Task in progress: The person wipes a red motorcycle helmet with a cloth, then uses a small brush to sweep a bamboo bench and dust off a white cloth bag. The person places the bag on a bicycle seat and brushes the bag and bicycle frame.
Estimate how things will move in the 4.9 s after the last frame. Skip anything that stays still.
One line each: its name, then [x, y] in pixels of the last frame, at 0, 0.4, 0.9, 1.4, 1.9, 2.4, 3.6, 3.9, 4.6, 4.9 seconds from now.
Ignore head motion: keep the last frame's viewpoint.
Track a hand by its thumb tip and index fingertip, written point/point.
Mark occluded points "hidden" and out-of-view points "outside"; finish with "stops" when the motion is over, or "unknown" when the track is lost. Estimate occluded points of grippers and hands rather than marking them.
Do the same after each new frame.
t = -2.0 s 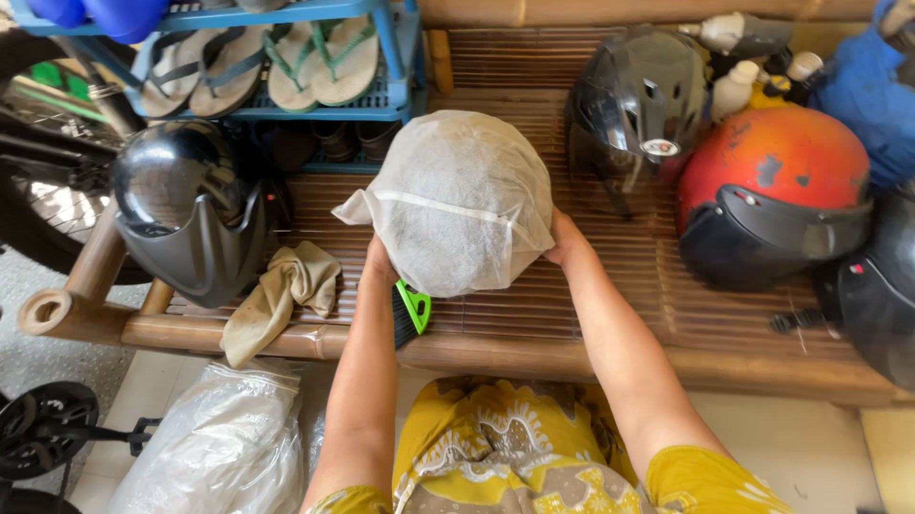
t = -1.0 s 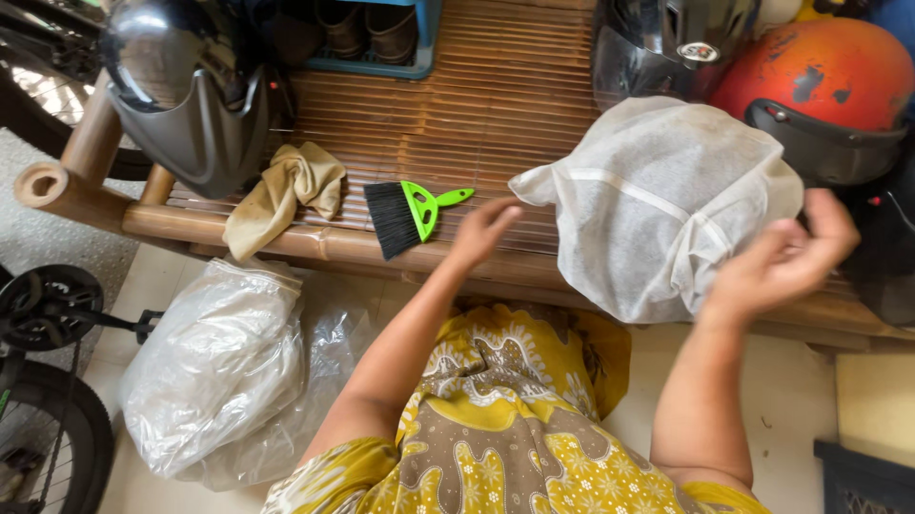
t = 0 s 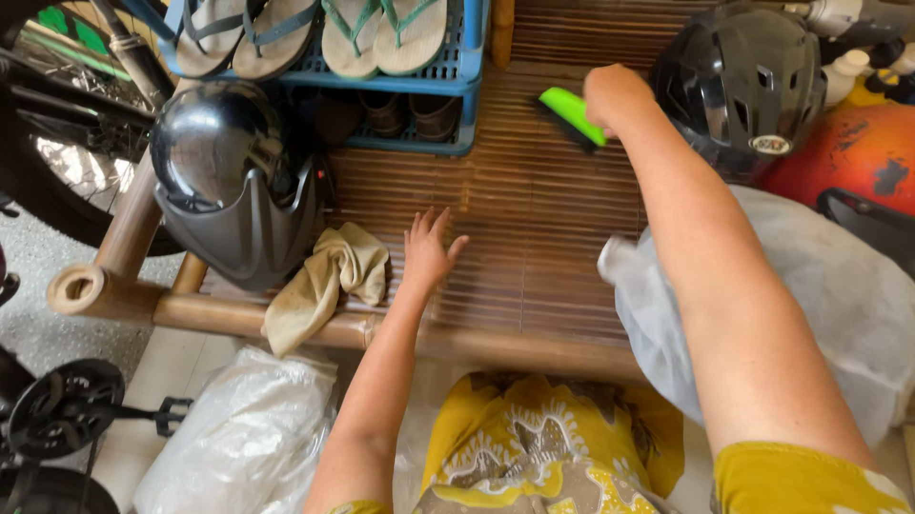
green hand brush: [570, 116] [573, 97] [575, 77] [515, 223] [518, 170] hidden hidden outside outside outside
beige cloth: [329, 280] [329, 280] [329, 280] [329, 280] [329, 280] [329, 280] [470, 183] [472, 127] [443, 70] [436, 75]
left hand: [466, 239]/[445, 209] [455, 229]/[439, 200] [422, 218]/[406, 198] [428, 238]/[414, 217] [402, 244]/[380, 224] [393, 256]/[378, 238] [464, 177]/[457, 161] [467, 123]/[461, 117] [439, 63]/[419, 50] [441, 79]/[427, 59]
right hand: [604, 116]/[599, 120] [593, 98]/[593, 102] [576, 90]/[582, 93] [538, 215]/[530, 214] [533, 203]/[536, 204] [600, 146]/[607, 145] [600, 96]/[600, 99] outside outside outside

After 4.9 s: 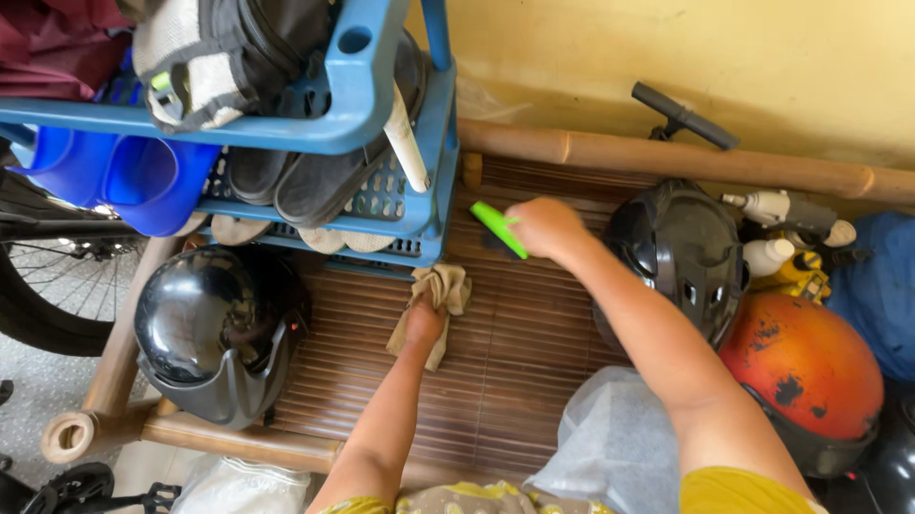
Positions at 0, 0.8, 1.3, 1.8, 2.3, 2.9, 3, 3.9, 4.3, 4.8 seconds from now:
green hand brush: [497, 230] [503, 232] [490, 238] [496, 323] [498, 275] [513, 271] [481, 353] [528, 300] [438, 466] [445, 430]
beige cloth: [439, 300] [438, 309] [415, 320] [421, 334] [430, 327] [426, 334] [423, 340] [405, 369] [390, 385] [392, 407]
left hand: [444, 300]/[431, 279] [424, 315]/[425, 309] [396, 330]/[396, 316] [403, 328]/[400, 314] [407, 320]/[406, 307] [403, 325]/[404, 313] [400, 331]/[399, 320] [387, 362]/[388, 350] [374, 379]/[377, 369] [381, 431]/[390, 399]
right hand: [515, 227]/[511, 225] [520, 253]/[523, 255] [509, 246]/[506, 244] [517, 313]/[505, 312] [526, 282]/[514, 268] [534, 298]/[541, 304] [506, 369]/[512, 369] [548, 325]/[552, 325] [461, 443]/[454, 443] [440, 476]/[445, 477]

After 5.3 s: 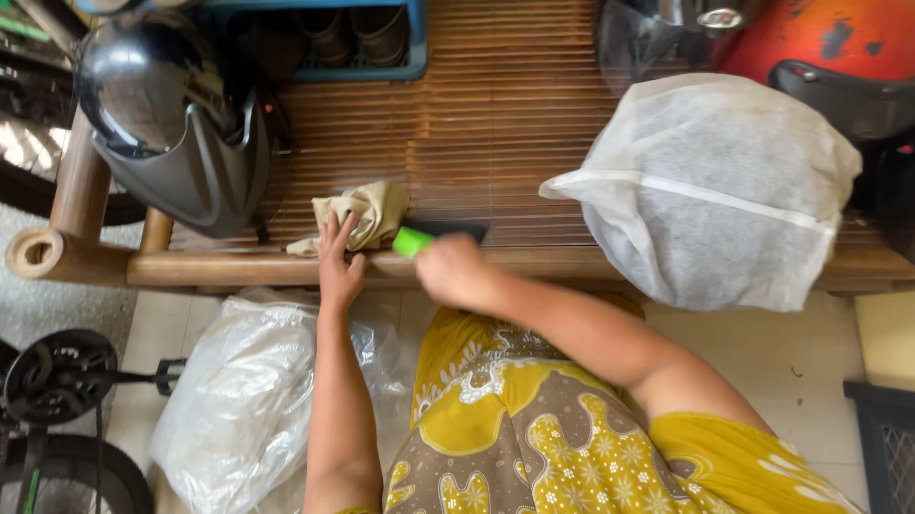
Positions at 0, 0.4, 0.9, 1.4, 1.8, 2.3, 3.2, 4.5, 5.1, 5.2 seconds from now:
helmet in white cloth bag: [715, 193] [715, 193] [715, 193] [789, 157] [756, 130] [774, 148] [721, 155] [637, 121] [595, 137] [577, 133]
green hand brush: [419, 240] [522, 183] [510, 188] [872, 308] [862, 172] outside [767, 269] [735, 152] [659, 178] [653, 165]
left hand: [359, 256]/[353, 213] [357, 243]/[335, 226] [433, 197]/[417, 170] [628, 145]/[620, 142] [580, 136]/[584, 138] [604, 152]/[614, 148] [616, 162]/[578, 156] [595, 215]/[579, 177] [478, 130]/[464, 106] [457, 145]/[467, 153]
right hand: [429, 271]/[436, 272] [519, 204]/[529, 210] [565, 207]/[552, 195] outside outside outside [777, 188]/[755, 186] [786, 70]/[770, 67] [643, 72]/[612, 88] [635, 59]/[601, 92]

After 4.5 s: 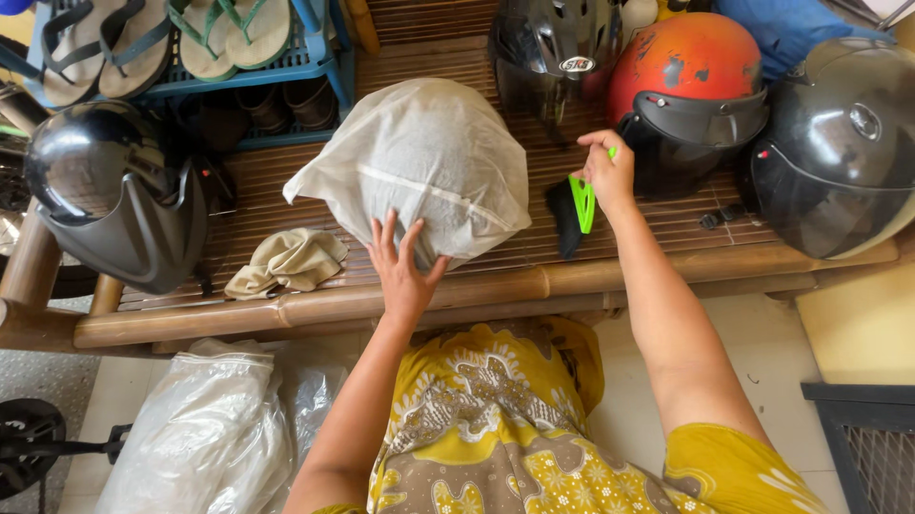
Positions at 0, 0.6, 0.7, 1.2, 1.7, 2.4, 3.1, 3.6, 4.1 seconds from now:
helmet in white cloth bag: [426, 168] [424, 190] [426, 191] [429, 134] [400, 75] [398, 59] [395, 63] [387, 63] [380, 102]
green hand brush: [578, 207] [525, 231] [525, 222] [519, 171] [474, 131] [477, 167] [497, 162] [474, 117] [470, 212]
left hand: [448, 257]/[420, 221] [336, 185]/[341, 170] [335, 201]/[361, 212] [351, 165]/[377, 159] [340, 109]/[366, 103] [402, 125]/[383, 123] [372, 124]/[343, 125] [373, 124]/[362, 124] [319, 157]/[323, 143]
right hand: [599, 141]/[586, 139] [490, 144]/[481, 160] [490, 137]/[477, 163] [492, 72]/[467, 93] [478, 45]/[464, 47] [428, 97]/[476, 61] [443, 92]/[451, 84] [442, 28]/[455, 24] [418, 156]/[415, 137]

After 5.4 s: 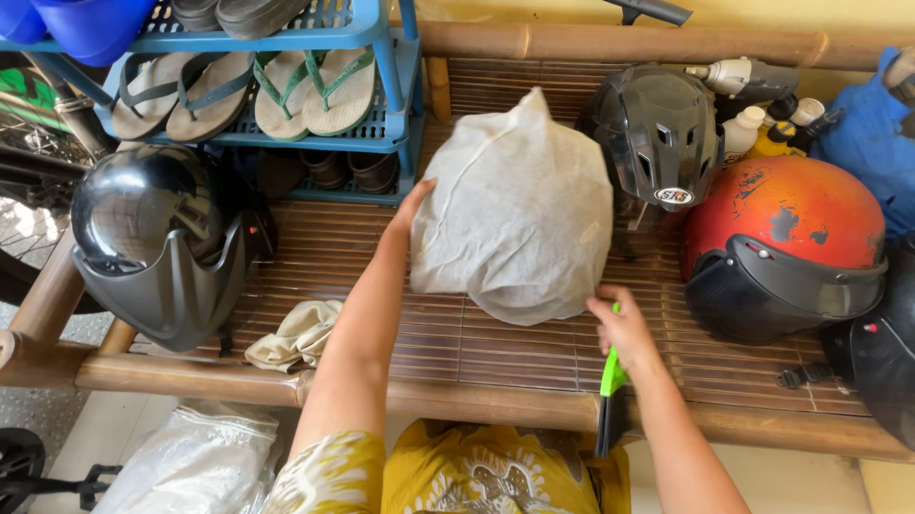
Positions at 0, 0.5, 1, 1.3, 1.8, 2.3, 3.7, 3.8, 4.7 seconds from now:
helmet in white cloth bag: [515, 214] [489, 204] [476, 157] [462, 158] [481, 176] [863, 333] stops
green hand brush: [612, 383] [574, 376] [527, 340] [537, 336] [554, 343] [616, 312] [386, 351] [324, 408] [370, 383]
black full-face helmet with gray chin guard: [167, 243] [167, 243] [167, 243] [167, 243] [167, 243] [167, 243] [167, 243] [173, 300] [95, 367]
left hand: [432, 181]/[434, 182] [437, 229]/[406, 211] [414, 178]/[408, 165] [403, 202]/[403, 191] [488, 272]/[426, 241] [493, 288]/[479, 276] [147, 389]/[161, 378] [152, 375]/[195, 358] [86, 444]/[118, 398]
right hand: [587, 298]/[595, 288] [524, 305]/[560, 260] [474, 271]/[525, 245] [479, 276]/[529, 236] [536, 277]/[550, 262] [639, 295]/[641, 304] [373, 375]/[384, 366] [340, 421]/[342, 405] [399, 377]/[390, 365]

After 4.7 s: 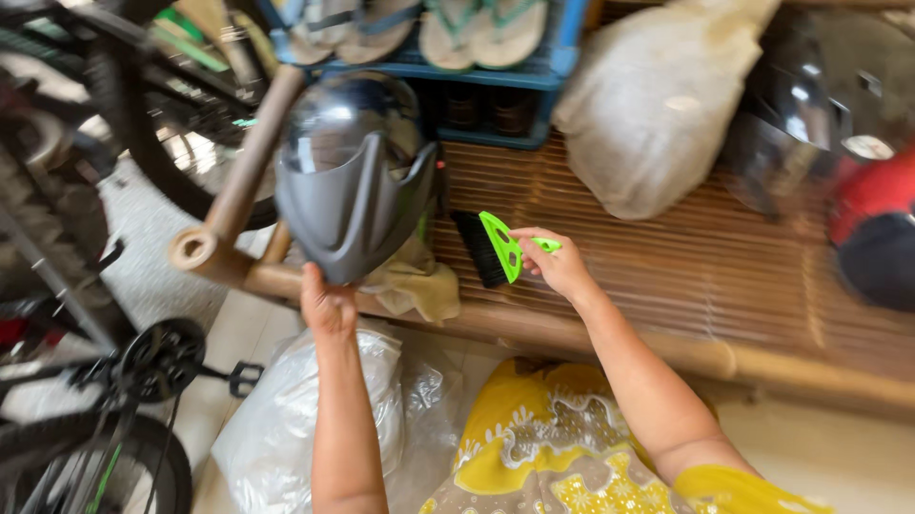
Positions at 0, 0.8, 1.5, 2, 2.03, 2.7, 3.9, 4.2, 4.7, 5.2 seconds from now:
green hand brush: [497, 247] outside outside outside outside outside [595, 209] [460, 326] [623, 325] [600, 206]
beige cloth: [415, 283] [415, 283] [415, 283] [415, 283] [415, 283] [415, 283] [414, 313] [410, 285] [427, 298] [463, 268]
black full-face helmet with gray chin guard: [355, 174] [913, 235] outside [856, 308] stops
left hand: [307, 266]/[318, 242] [679, 290]/[696, 276] [839, 364]/[813, 364] [787, 310]/[770, 265] [798, 314]/[782, 265] [593, 269]/[569, 231] [369, 343]/[364, 323] [401, 315]/[382, 288] [442, 326]/[436, 295] [511, 287]/[506, 251]
right hand: [524, 242]/[514, 235] outside outside outside outside outside [596, 227]/[600, 221] [484, 347]/[483, 337] [599, 343]/[610, 351] [584, 225]/[593, 224]

